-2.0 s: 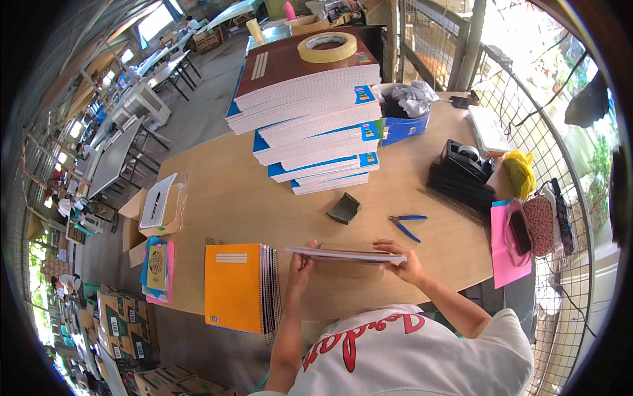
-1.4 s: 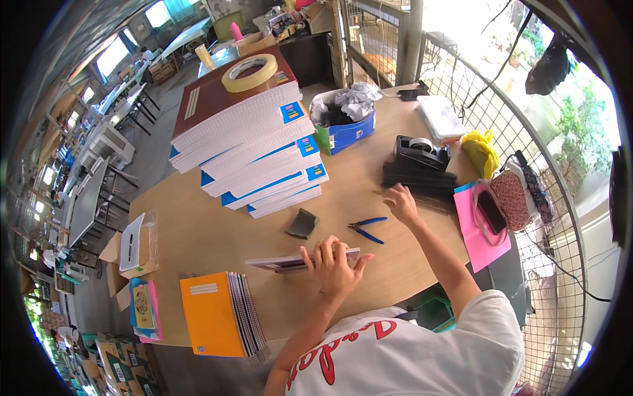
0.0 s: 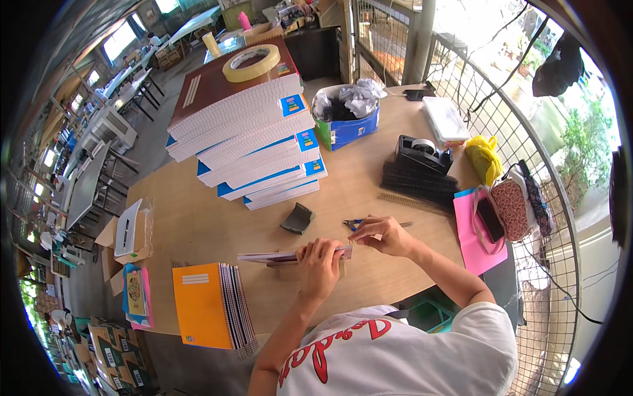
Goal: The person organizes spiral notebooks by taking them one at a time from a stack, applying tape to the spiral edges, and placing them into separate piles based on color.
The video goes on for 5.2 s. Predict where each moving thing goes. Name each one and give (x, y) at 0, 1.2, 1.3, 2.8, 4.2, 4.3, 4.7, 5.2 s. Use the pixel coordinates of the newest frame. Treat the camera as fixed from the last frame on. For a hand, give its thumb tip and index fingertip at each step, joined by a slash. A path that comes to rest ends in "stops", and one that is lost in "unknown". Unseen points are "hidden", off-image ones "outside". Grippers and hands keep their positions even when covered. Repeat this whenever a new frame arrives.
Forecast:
purple notebook: (294, 257) (292, 256) (293, 256) (301, 260) (312, 261) stops
curved dark green rubber pad: (298, 219) (298, 219) (298, 219) (371, 243) (370, 259) (382, 234) (353, 257) (343, 239)
black spiral binding coil: (388, 229) (379, 227) (381, 226) (389, 260) (372, 268) (375, 271) (371, 272) (362, 274)
left hand: (341, 251)/(339, 247) (341, 248)/(337, 243) (341, 247)/(337, 243) (349, 269)/(338, 262) (333, 265)/(324, 258) (332, 266)/(322, 259) (330, 268)/(318, 260) (328, 271)/(309, 255)
right hand: (360, 243)/(353, 239) (364, 245)/(362, 244) (364, 245)/(362, 245) (379, 255)/(363, 251) (370, 265)/(360, 250) (379, 254)/(373, 238) (364, 257)/(347, 249) (336, 260)/(338, 255)

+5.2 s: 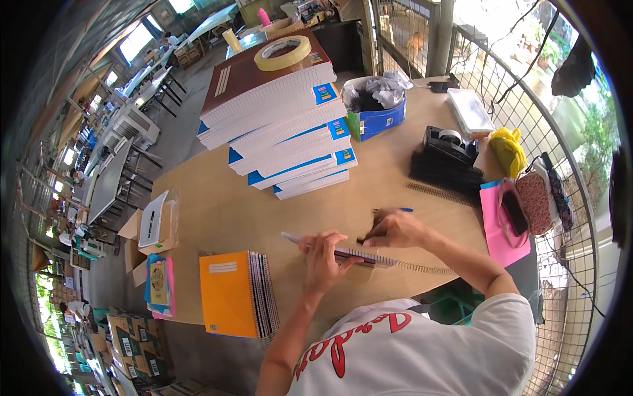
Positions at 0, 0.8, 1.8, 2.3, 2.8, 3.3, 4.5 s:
purple notebook: (341, 252) (347, 256) (347, 252) (354, 252) (345, 253) (354, 253) (361, 248)
blue-handled cutting pliers: (401, 211) (401, 211) (401, 211) (401, 211) (401, 211) (385, 220) (279, 238)
curved dark green rubber pad: (375, 228) (351, 244) (330, 231) (320, 233) (302, 233) (346, 221) (346, 221)
black spiral binding coil: (393, 262) (385, 261) (375, 256) (368, 249) (363, 254) (362, 250) (369, 238)
left hand: (360, 259)/(340, 243) (339, 253)/(309, 241) (321, 242)/(300, 233) (306, 242)/(295, 234) (304, 242)/(284, 227) (305, 241)/(299, 236) (309, 237)/(291, 217)
right hand: (368, 248)/(369, 244) (351, 233)/(347, 238) (327, 235)/(336, 237) (315, 230)/(324, 233) (298, 231)/(311, 231) (392, 226)/(396, 207) (317, 235)/(320, 225)

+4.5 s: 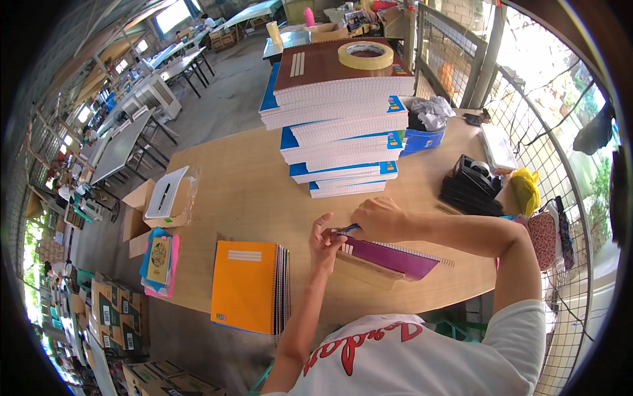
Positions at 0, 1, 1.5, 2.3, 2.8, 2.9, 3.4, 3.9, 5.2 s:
purple notebook: (388, 257) (443, 259) stops
reddish-brown notebook: (339, 64) (339, 64) (263, 36) (327, 227) (351, 244) (362, 254) (366, 250) stops
blue-handled cutting pliers: (346, 230) (487, 210) (349, 50) (386, 241) (411, 259) (420, 269) (419, 259) (442, 265) (442, 265)
roll of yellowish tape: (365, 54) (365, 54) (350, 57) (365, 55) stops
black spiral binding coil: (396, 248) (473, 249) stops
black spiral binding coil: hidden hidden hidden hidden hidden hidden hidden (470, 222) (447, 245)
left hand: (348, 237)/(331, 215) (293, 75)/(274, 74) (202, 55)/(190, 38) (298, 227)/(291, 210) (319, 243)/(315, 225) (327, 250)/(324, 232) (400, 264)/(386, 242) (422, 249)/(417, 241) (414, 250)/(415, 248)
right hand: (360, 236)/(363, 227) (471, 219)/(485, 202) (361, 62)/(359, 38) (363, 243)/(373, 225) (387, 261)/(400, 245) (397, 270)/(409, 254) (400, 265)/(413, 246) (444, 212)/(448, 209) (433, 250)/(429, 246)

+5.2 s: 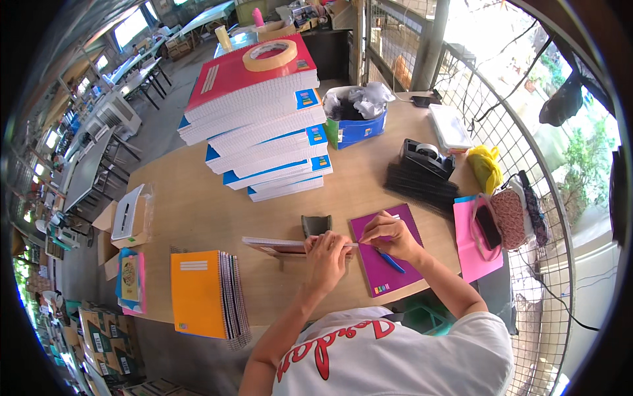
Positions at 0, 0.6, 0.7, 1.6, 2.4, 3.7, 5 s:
curved dark green rubber pad: (316, 226) (316, 226) (316, 226) (311, 228) (359, 237) (330, 230) (294, 223)
black spiral binding coil: (384, 238) (386, 243) (386, 242) hidden (368, 256) (334, 253) (322, 247)
left hand: (348, 246)/(347, 243) (348, 248)/(348, 246) (348, 247)/(347, 244) (362, 254)/(356, 249) (350, 256)/(337, 248) (328, 256)/(300, 231) (297, 247)/(265, 232)
right hand: (369, 243)/(363, 240) (372, 251)/(364, 244) (368, 252)/(363, 241) (308, 234)/(315, 216) (367, 241)/(359, 240) (336, 238)/(329, 231) (299, 227)/(293, 230)

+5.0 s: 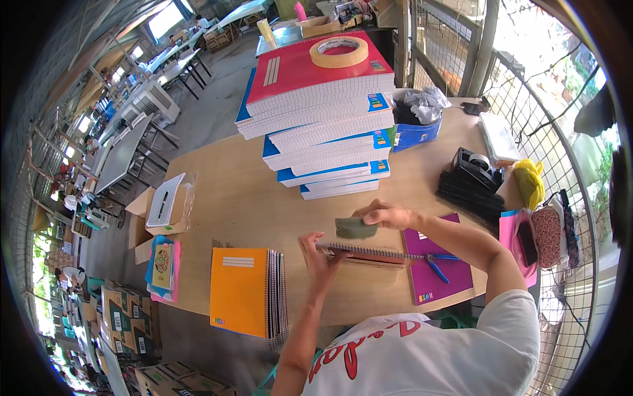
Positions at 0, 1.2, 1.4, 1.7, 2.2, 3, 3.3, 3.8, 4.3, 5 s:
reddish-brown notebook: (362, 256) (364, 253) (360, 253) (364, 252) (371, 255) (223, 273) (240, 291) stops
bright pink-red notebook: (316, 66) (316, 66) (316, 66) (316, 66) (316, 66) (316, 66) (316, 66) (316, 66) (308, 66) (261, 115)
blue-handled cutting pliers: (436, 263) (436, 265) (448, 220) (320, 209) (313, 241) (440, 248) (441, 248) (446, 254) stops
black spiral binding coil: (374, 251) (371, 247) (366, 247) (369, 247) (382, 242) (264, 277) (269, 292) stops
left hand: (351, 251)/(320, 234) (327, 242)/(319, 236) (325, 243)/(316, 231) (326, 244)/(314, 226) (328, 241)/(310, 222) (173, 263)/(170, 252) (208, 286)/(204, 279) (205, 257)/(193, 248) (264, 84)/(254, 88) (173, 174)/(155, 165)
right hand: (360, 233)/(350, 234) (437, 269)/(445, 252) (438, 232)/(441, 212) (336, 234)/(322, 223) (331, 243)/(332, 235) (439, 253)/(445, 238) (441, 253)/(447, 238) (440, 224)/(447, 204) (331, 66)/(330, 55) (360, 128)/(364, 83)

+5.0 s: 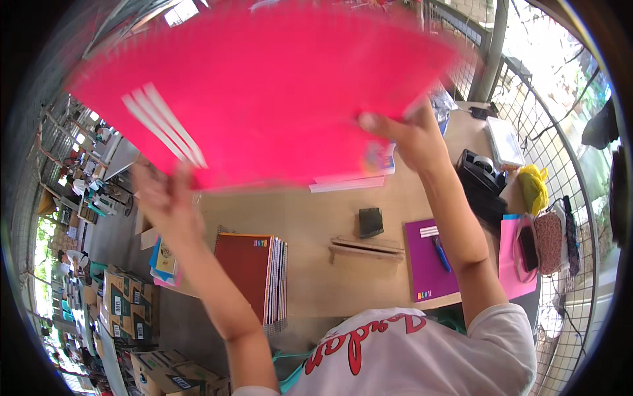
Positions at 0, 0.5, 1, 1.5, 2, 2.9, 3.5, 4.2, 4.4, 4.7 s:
bright pink-red notebook: (272, 99) (315, 226) (362, 248) (353, 244) (352, 243) (352, 243) (353, 253) (350, 246) stops
black spiral binding coil: hidden hidden hidden (469, 215) (456, 224) (441, 237) (442, 252) (446, 243) stops
left hand: (188, 150)/(172, 142) (296, 232)/(290, 222) (334, 256)/(321, 240) (411, 251)/(404, 235) (412, 241)/(406, 231) (401, 245)/(403, 242) (392, 269)/(402, 262) (399, 249)/(402, 243) stops
right hand: (361, 115)/(366, 76) (350, 234)/(354, 229) (388, 267)/(389, 249) (449, 207)/(450, 201) (436, 227)/(430, 218) (424, 245)/(421, 240) (418, 263)/(415, 260) (419, 252)/(417, 244) stops

